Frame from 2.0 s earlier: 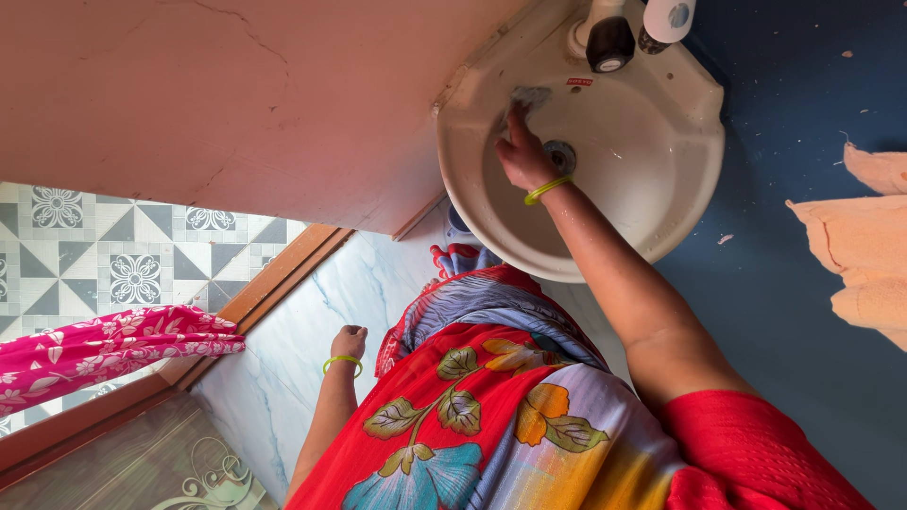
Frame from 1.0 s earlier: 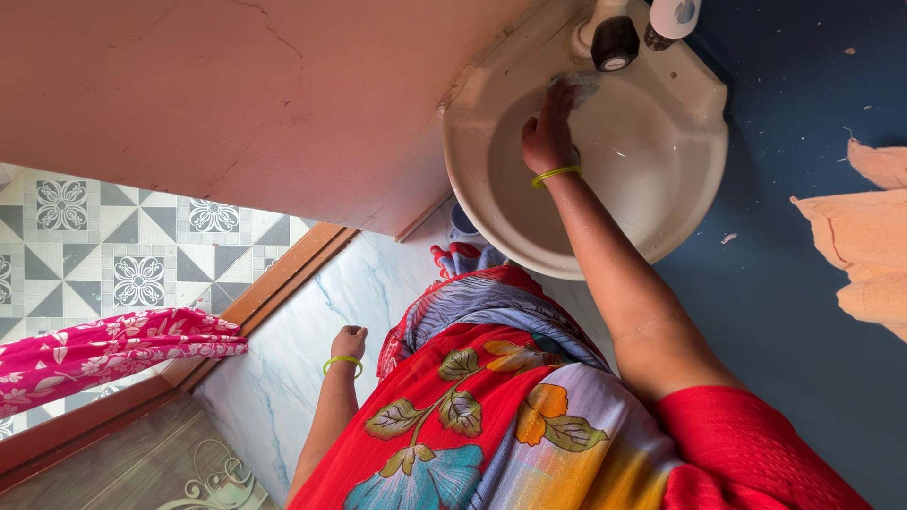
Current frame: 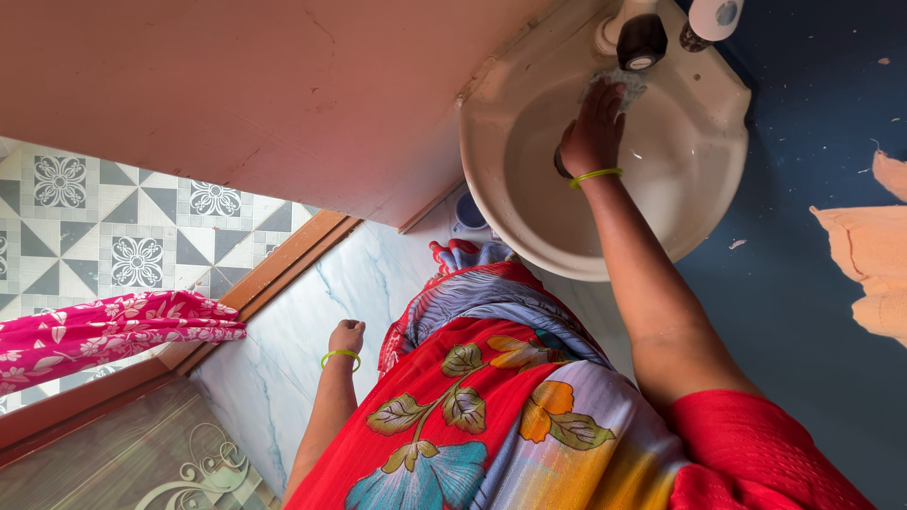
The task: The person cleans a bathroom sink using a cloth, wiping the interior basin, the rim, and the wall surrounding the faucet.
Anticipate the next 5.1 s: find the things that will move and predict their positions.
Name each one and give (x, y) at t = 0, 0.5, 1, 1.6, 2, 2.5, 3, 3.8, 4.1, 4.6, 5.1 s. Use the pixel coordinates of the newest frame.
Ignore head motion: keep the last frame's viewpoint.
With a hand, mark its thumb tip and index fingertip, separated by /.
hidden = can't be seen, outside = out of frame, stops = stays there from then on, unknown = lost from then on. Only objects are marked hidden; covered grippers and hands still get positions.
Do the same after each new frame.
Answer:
small grey-blue scrubbing cloth: (618, 88) (647, 125) (588, 124) (528, 142) (587, 114) (551, 109) (532, 117) (523, 135) (519, 181) (522, 203) (545, 143)
right hand: (576, 125)/(608, 82) (600, 162)/(635, 126) (548, 153)/(571, 116) (518, 176)/(518, 144) (562, 130)/(569, 118) (532, 140)/(545, 105) (513, 143)/(513, 130) (513, 170)/(501, 152) (533, 210)/(519, 197) (540, 218)/(528, 212) (543, 177)/(540, 150)

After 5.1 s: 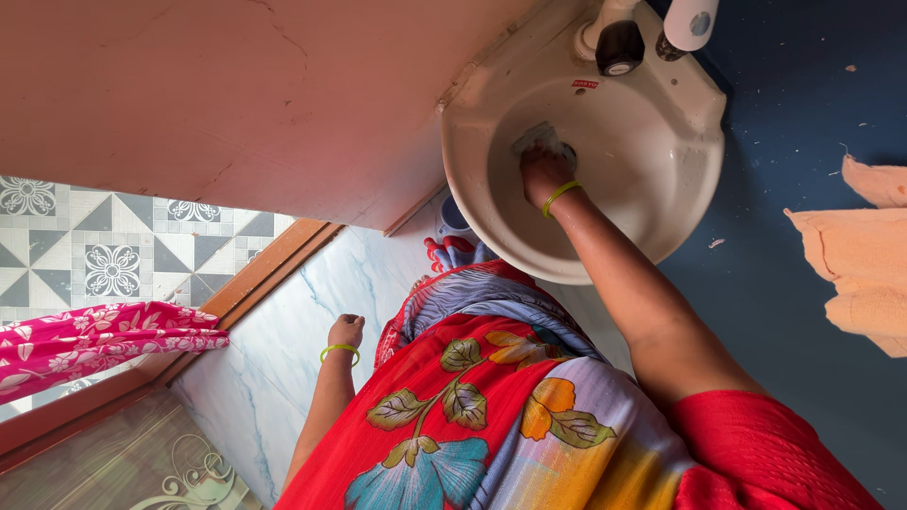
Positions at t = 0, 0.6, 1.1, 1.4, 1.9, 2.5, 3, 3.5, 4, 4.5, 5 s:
small grey-blue scrubbing cloth: (537, 142) (552, 143) (551, 148) (548, 148) (561, 190) (582, 136) (572, 183) (529, 185) (568, 193) (537, 196) (579, 195)
right hand: (536, 176)/(532, 149) (554, 180)/(544, 158) (538, 180)/(543, 141) (541, 191)/(530, 154) (563, 225)/(548, 196) (579, 177)/(567, 144) (569, 213)/(557, 192) (543, 215)/(520, 199) (565, 222)/(555, 211) (546, 216)/(535, 214) (573, 217)/(572, 218)

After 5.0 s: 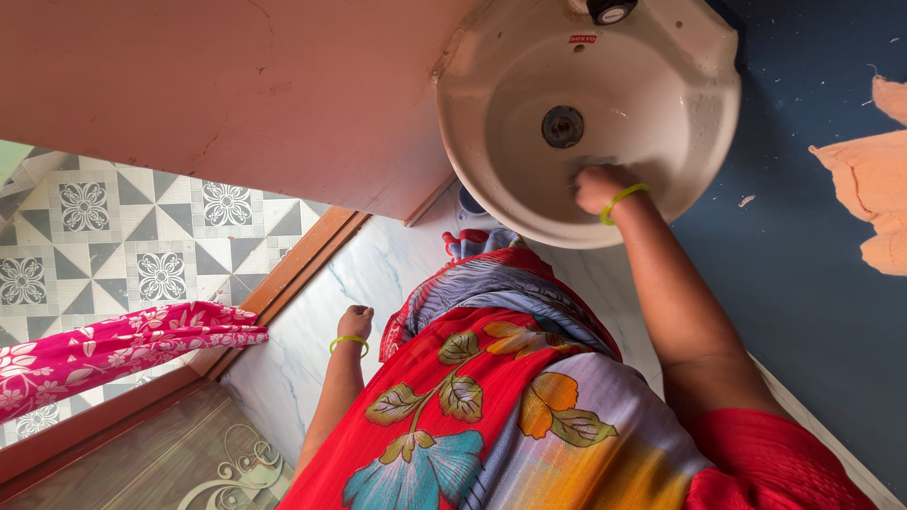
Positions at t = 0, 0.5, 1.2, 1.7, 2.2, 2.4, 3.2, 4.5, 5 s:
small grey-blue scrubbing cloth: (594, 169) (526, 177) (563, 206) (574, 216) (512, 181) (514, 189) (503, 154) (565, 227) (528, 154)
right hand: (589, 192)/(588, 193) (543, 193)/(532, 191) (575, 212)/(566, 208) (590, 223)/(575, 219) (530, 202)/(517, 197) (537, 207)/(519, 201) (515, 187)/(495, 166) (582, 230)/(557, 223) (555, 191)/(554, 180)

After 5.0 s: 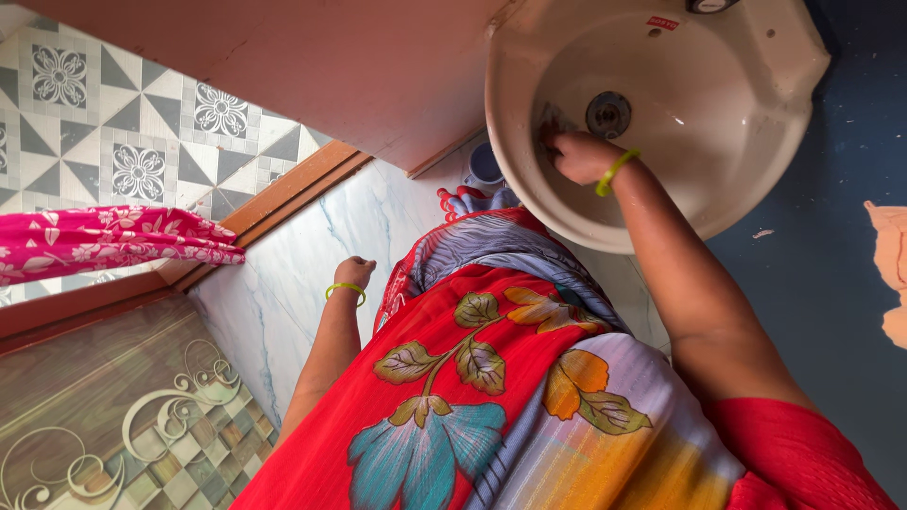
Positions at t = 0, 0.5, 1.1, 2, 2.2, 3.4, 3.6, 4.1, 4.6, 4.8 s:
small grey-blue scrubbing cloth: (553, 126) (553, 128) (605, 82) (622, 149) (616, 158) (654, 144) (647, 179) (663, 169) (639, 203) (667, 186)
left hand: (377, 261)/(370, 265) (377, 257)/(371, 259) (374, 254)/(368, 257) (371, 247)/(364, 249) stops
right hand: (572, 170)/(573, 159) (562, 159)/(548, 144) (587, 114)/(587, 91) (619, 183)/(611, 174) (623, 183)/(605, 167) (646, 166)/(647, 156) (641, 198)/(637, 199) (654, 180)/(652, 188) (637, 208)/(637, 215) (666, 196)/(662, 200)

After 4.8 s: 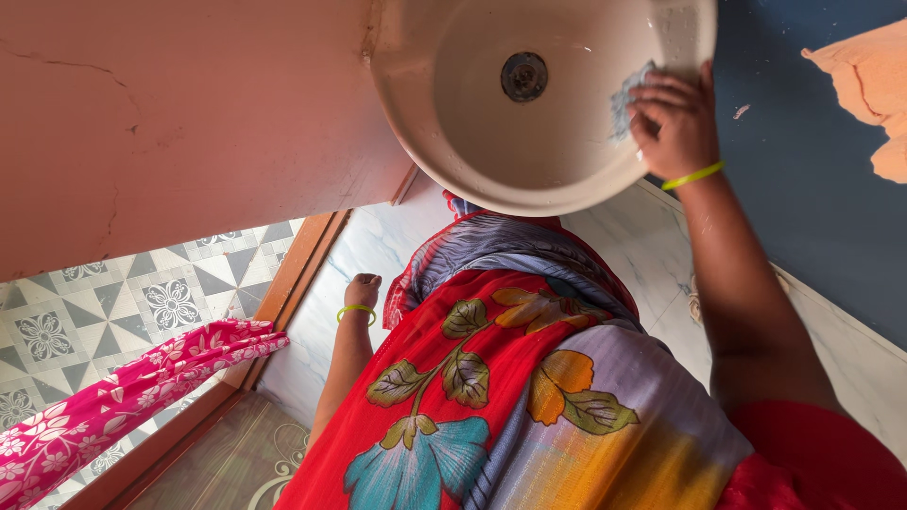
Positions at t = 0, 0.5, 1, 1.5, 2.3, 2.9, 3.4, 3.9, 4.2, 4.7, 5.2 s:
small grey-blue scrubbing cloth: (632, 101) (652, 120) (664, 40) (658, 110) (693, 67) (700, 1) (692, 77) (696, 47) (690, 12) (688, 70) (665, 136)
right hand: (634, 111)/(633, 116) (651, 144)/(650, 131) (657, 77)/(663, 47) (655, 122)/(661, 112) (672, 83)/(688, 86) (688, 8)/(698, 20) (673, 82)/(682, 87) (682, 46)/(692, 53) (685, 13)/(693, 24) (672, 75)/(682, 78) (641, 142)/(664, 129)

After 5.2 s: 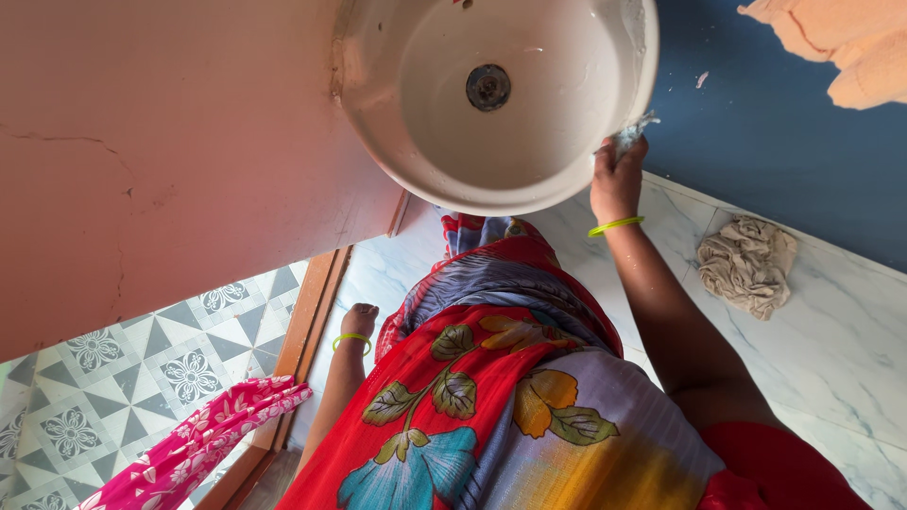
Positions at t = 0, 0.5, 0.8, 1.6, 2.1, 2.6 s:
small grey-blue scrubbing cloth: (629, 136) (662, 85) (654, 105) (600, 161) (595, 148) (563, 206)
left hand: (381, 302)/(377, 305) (380, 305)/(375, 308) (381, 307)/(378, 310) (396, 302)/(392, 305) (391, 296)/(387, 299) (394, 311)/(396, 310)
right hand: (607, 146)/(627, 130) (642, 93)/(653, 87) (631, 114)/(643, 104) (573, 168)/(592, 159) (569, 177)/(610, 139) (571, 221)/(563, 192)

